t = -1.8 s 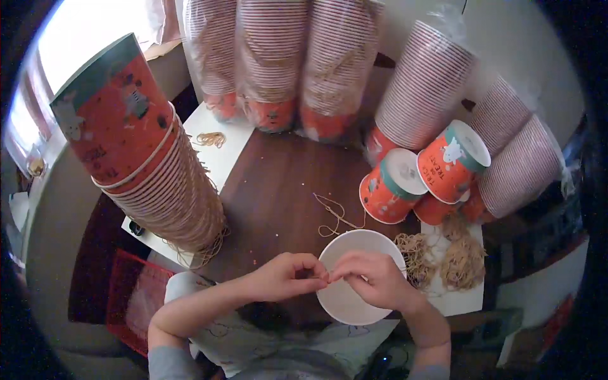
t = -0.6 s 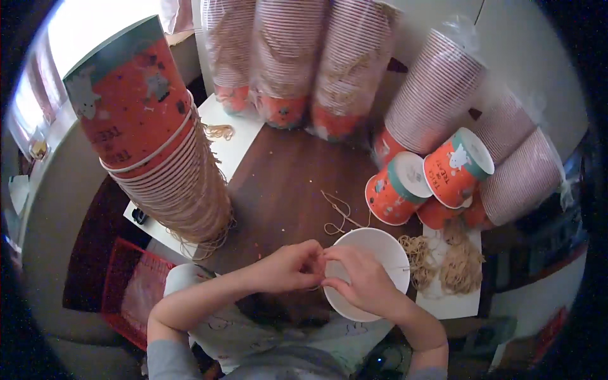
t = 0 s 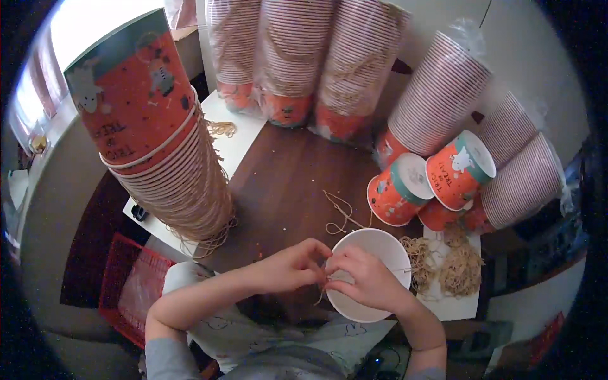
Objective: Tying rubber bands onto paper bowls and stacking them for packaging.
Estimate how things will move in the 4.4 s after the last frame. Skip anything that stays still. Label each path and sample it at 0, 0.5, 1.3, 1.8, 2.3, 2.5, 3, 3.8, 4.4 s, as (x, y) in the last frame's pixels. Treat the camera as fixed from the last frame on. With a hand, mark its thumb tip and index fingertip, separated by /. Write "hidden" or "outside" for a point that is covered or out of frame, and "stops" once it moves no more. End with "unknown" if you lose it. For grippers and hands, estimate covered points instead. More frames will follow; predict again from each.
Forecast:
left hand: (320, 279)/(327, 260) (315, 281)/(323, 260) (312, 281)/(316, 273) (311, 278)/(318, 270) (320, 284)/(324, 272) (321, 281)/(322, 271) (319, 284)/(323, 282) stops

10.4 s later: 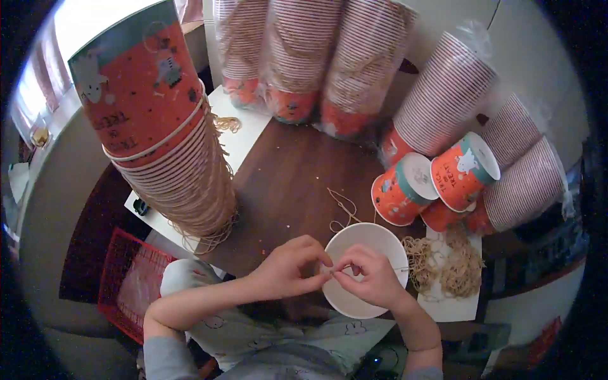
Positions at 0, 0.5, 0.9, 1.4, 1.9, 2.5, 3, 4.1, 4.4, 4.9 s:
left hand: (325, 273)/(325, 265) (323, 273)/(321, 269) (321, 271)/(318, 269) (320, 270)/(323, 259) (317, 272)/(327, 261) (317, 266)/(313, 256) (318, 255)/(310, 254) (333, 269)/(334, 268) (333, 263)/(334, 266) (327, 266)/(328, 264)

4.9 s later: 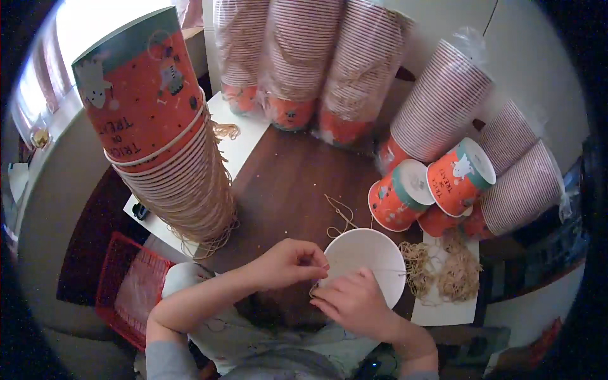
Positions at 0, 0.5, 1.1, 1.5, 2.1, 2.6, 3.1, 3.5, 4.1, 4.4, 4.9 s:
tan elastic string: (321, 283) (324, 268) (321, 272) (322, 271) (322, 269) (323, 268) (325, 273) stops
left hand: (322, 271)/(324, 269) (319, 268)/(314, 260) (310, 281)/(311, 271) (307, 270)/(315, 261) (316, 273)/(321, 261) (315, 270)/(315, 263) (318, 272)/(322, 274) (319, 272)/(322, 274) (317, 280)/(319, 273) (319, 278)/(318, 271) (316, 273)/(315, 268)
right hand: (320, 302)/(324, 295) (324, 274)/(330, 259) (329, 271)/(334, 257) (326, 272)/(331, 258) (324, 272)/(330, 261) (325, 272)/(331, 261) (329, 276)/(332, 266) (323, 282)/(325, 271) (331, 272)/(337, 267) stops

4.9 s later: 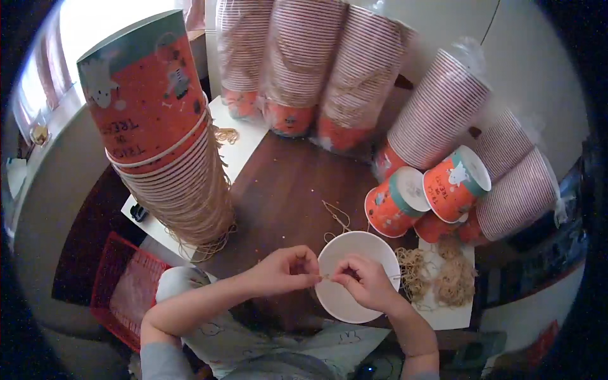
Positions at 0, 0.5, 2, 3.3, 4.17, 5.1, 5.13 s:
tan elastic string: (327, 277) (325, 276) (327, 276) (354, 268) (366, 266) (391, 292) (395, 293)
left hand: (317, 277)/(315, 272) (319, 277)/(319, 278) (315, 267)/(315, 262) (313, 281)/(313, 274) (315, 282)/(314, 280) (328, 262)/(319, 268) (329, 265)/(319, 271)
right hand: (335, 278)/(339, 274) (330, 280)/(335, 274) (332, 283)/(334, 279) (372, 260)/(380, 246) (380, 258)/(388, 246) (360, 322)/(364, 309) (359, 329)/(362, 316)

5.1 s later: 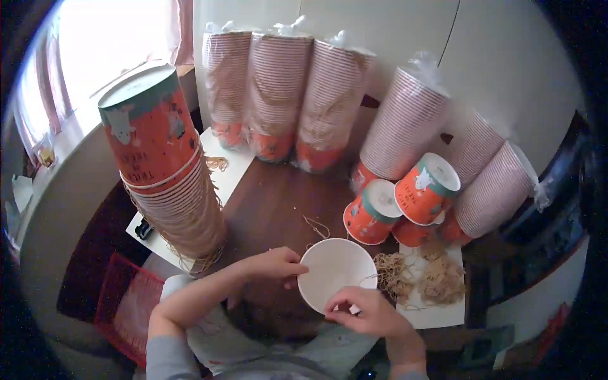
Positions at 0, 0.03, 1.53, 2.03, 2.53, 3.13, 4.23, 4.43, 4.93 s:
orange Halloween paper bowl: (337, 277) (337, 278) (145, 122) (138, 132) (145, 129) stops
orange Halloween paper bowl: (427, 189) (427, 189) (427, 189) (427, 189) (427, 189) (429, 181) (303, 310) (311, 315) (314, 342)
left hand: (306, 266)/(300, 273) (307, 269)/(300, 276) (97, 138)/(88, 113) (156, 107)/(145, 98) (346, 183)/(356, 147) (409, 175)/(407, 157) (262, 292)/(270, 291) (267, 295)/(278, 295) (286, 322)/(301, 303)
right hand: (331, 312)/(333, 301) (330, 318)/(332, 306) (199, 243)/(187, 229) (268, 310)/(267, 295) (263, 315)/(263, 300) (258, 315)/(257, 301) (331, 266)/(325, 244) (321, 266)/(319, 255) (323, 316)/(323, 311)

